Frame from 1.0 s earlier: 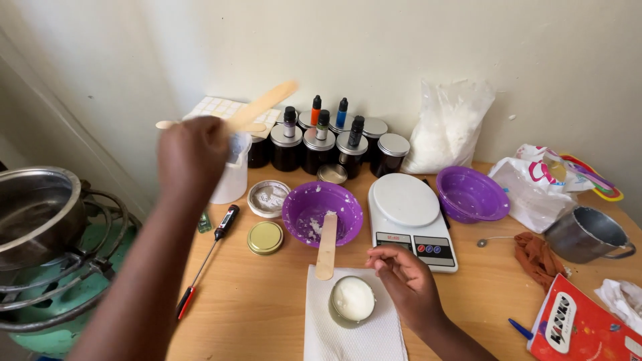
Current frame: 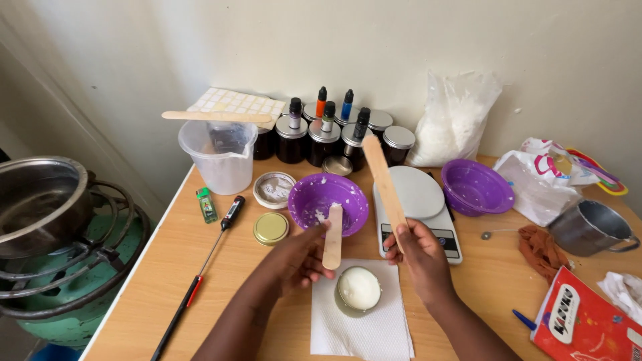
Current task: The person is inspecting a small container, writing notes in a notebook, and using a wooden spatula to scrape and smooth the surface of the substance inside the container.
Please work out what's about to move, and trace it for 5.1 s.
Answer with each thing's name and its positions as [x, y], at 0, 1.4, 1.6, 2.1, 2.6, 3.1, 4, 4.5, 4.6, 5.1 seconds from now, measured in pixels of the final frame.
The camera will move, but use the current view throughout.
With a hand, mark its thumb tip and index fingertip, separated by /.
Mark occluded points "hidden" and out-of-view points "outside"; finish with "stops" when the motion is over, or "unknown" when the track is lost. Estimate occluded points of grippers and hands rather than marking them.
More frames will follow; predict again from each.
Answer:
wooden spatula: [386, 191] [356, 221] [356, 218] [359, 210] [356, 219] [358, 214] [362, 218] [365, 192] [333, 169] [224, 129]
wooden spatula: [333, 237] [306, 250] [304, 249] [297, 232] [298, 236] [301, 237] [317, 249] [308, 243] stops
left hand: [326, 224]/[327, 258] [312, 226]/[325, 244] [310, 226]/[323, 244] [309, 231]/[291, 244] [309, 240]/[308, 247] [312, 241]/[310, 248] [330, 233]/[333, 247] [317, 229]/[320, 240] [317, 229]/[320, 243] [316, 221]/[322, 232]
right hand: [400, 229]/[392, 229] [382, 243]/[373, 225] [382, 240]/[372, 223] [386, 239]/[375, 219] [381, 243]/[372, 223] [382, 241]/[374, 219] [384, 243]/[382, 216] [381, 222]/[381, 197] [356, 202]/[354, 177] [269, 138]/[274, 121]

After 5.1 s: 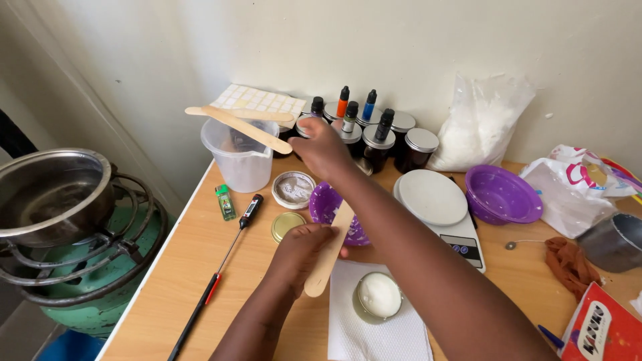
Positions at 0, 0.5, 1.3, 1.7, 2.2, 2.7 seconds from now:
wooden spatula: [330, 248] [347, 234] [412, 211] [447, 238] [455, 262] [452, 264]
left hand: [336, 226]/[343, 238] [347, 225]/[343, 239] [370, 332]/[362, 272] [382, 340]/[376, 278] [380, 334]/[378, 281] [381, 334]/[380, 283]
right hand: [292, 139]/[297, 122] [368, 268]/[343, 265] [456, 213]/[438, 205] [490, 236]/[486, 217] [496, 236]/[490, 233] [492, 238]/[487, 238]

